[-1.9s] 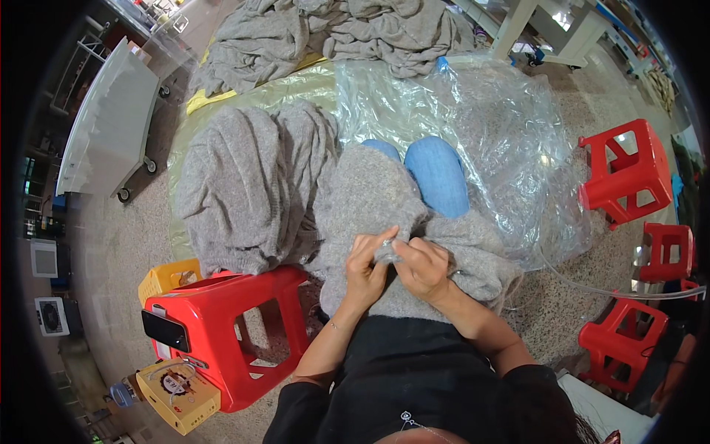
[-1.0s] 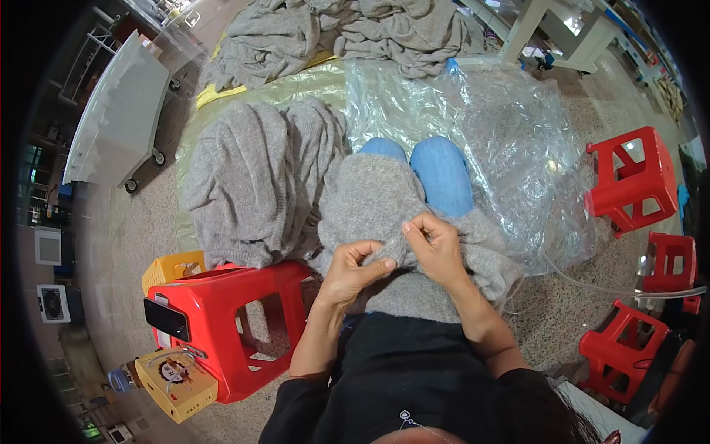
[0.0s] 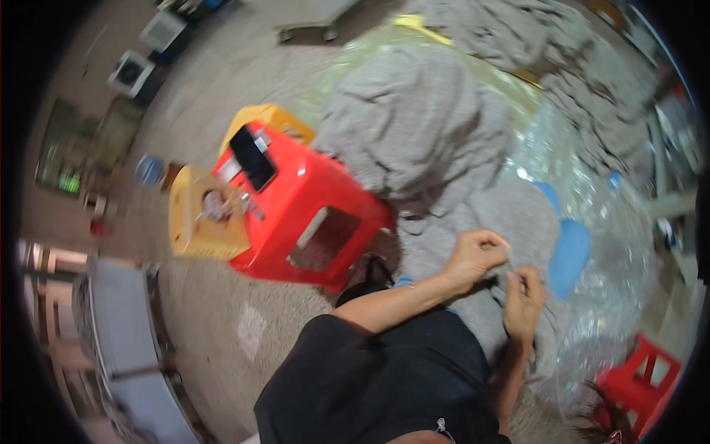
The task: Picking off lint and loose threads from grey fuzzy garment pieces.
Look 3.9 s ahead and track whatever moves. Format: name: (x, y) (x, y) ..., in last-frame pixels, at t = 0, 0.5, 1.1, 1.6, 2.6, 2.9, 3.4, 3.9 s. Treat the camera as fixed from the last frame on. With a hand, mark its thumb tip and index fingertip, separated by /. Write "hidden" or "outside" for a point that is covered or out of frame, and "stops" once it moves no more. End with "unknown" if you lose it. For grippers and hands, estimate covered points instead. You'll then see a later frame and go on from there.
grey fuzzy knit garment: (505, 255) (491, 269) (513, 281) (500, 276) (524, 275) (523, 273) (524, 272) (517, 272)
left hand: (502, 254)/(505, 247) (498, 248)/(501, 244) (579, 324)/(577, 318) (518, 273)/(516, 276) (501, 286)/(507, 278) (499, 276)/(503, 274) (499, 272)/(502, 269) (485, 273)/(497, 266)
right hand: (508, 275)/(511, 276) (511, 293)/(518, 287) (614, 342)/(627, 326) (484, 336)/(483, 320) (516, 300)/(521, 280) (506, 296)/(515, 289) (509, 299)/(517, 282) (521, 293)/(531, 285)

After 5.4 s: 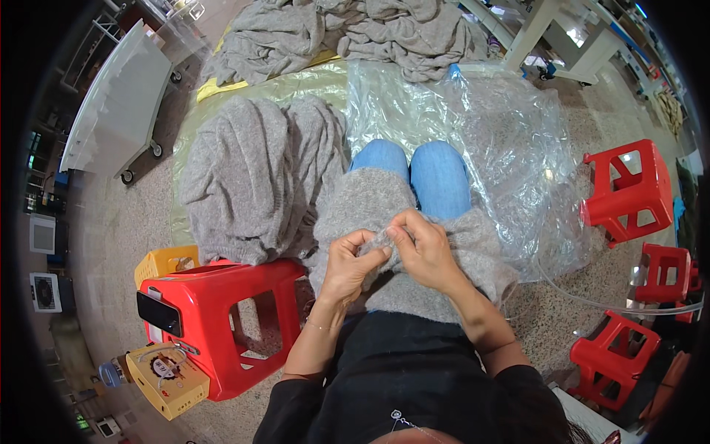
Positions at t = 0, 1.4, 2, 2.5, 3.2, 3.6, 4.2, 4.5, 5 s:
grey fuzzy knit garment: (399, 235) (407, 242) (403, 239) (403, 236) (401, 236) (404, 235) (406, 248) (443, 264) (414, 244)
left hand: (388, 252)/(386, 245) (334, 235)/(345, 232) (383, 254)/(386, 253) (386, 253)/(386, 247) (383, 262)/(382, 256) (385, 256)/(388, 242) (313, 239)/(315, 240) (303, 213)/(315, 196) (330, 155)/(335, 157)
right hand: (392, 232)/(396, 228) (490, 245)/(487, 228) (402, 282)/(396, 272) (408, 261)/(402, 256) (401, 268)/(401, 258) (407, 261)/(403, 249) (466, 254)/(461, 238) (641, 216)/(631, 219) (420, 281)/(433, 263)

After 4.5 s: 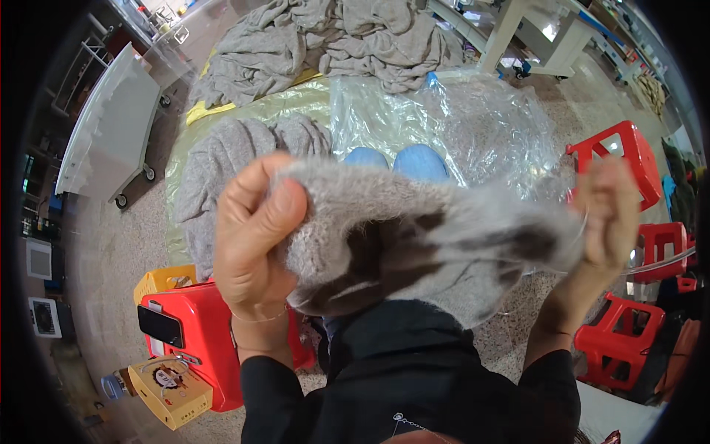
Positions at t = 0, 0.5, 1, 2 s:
grey fuzzy knit garment: (416, 235) (395, 233) (442, 259) (390, 247)
left hand: (289, 192)/(299, 183) (312, 159)/(317, 160) (316, 190)/(324, 184) (337, 239)/(336, 232)
right hand: (610, 176)/(601, 182) (408, 274)/(418, 256) (496, 235)/(487, 221) (478, 218)/(463, 200)

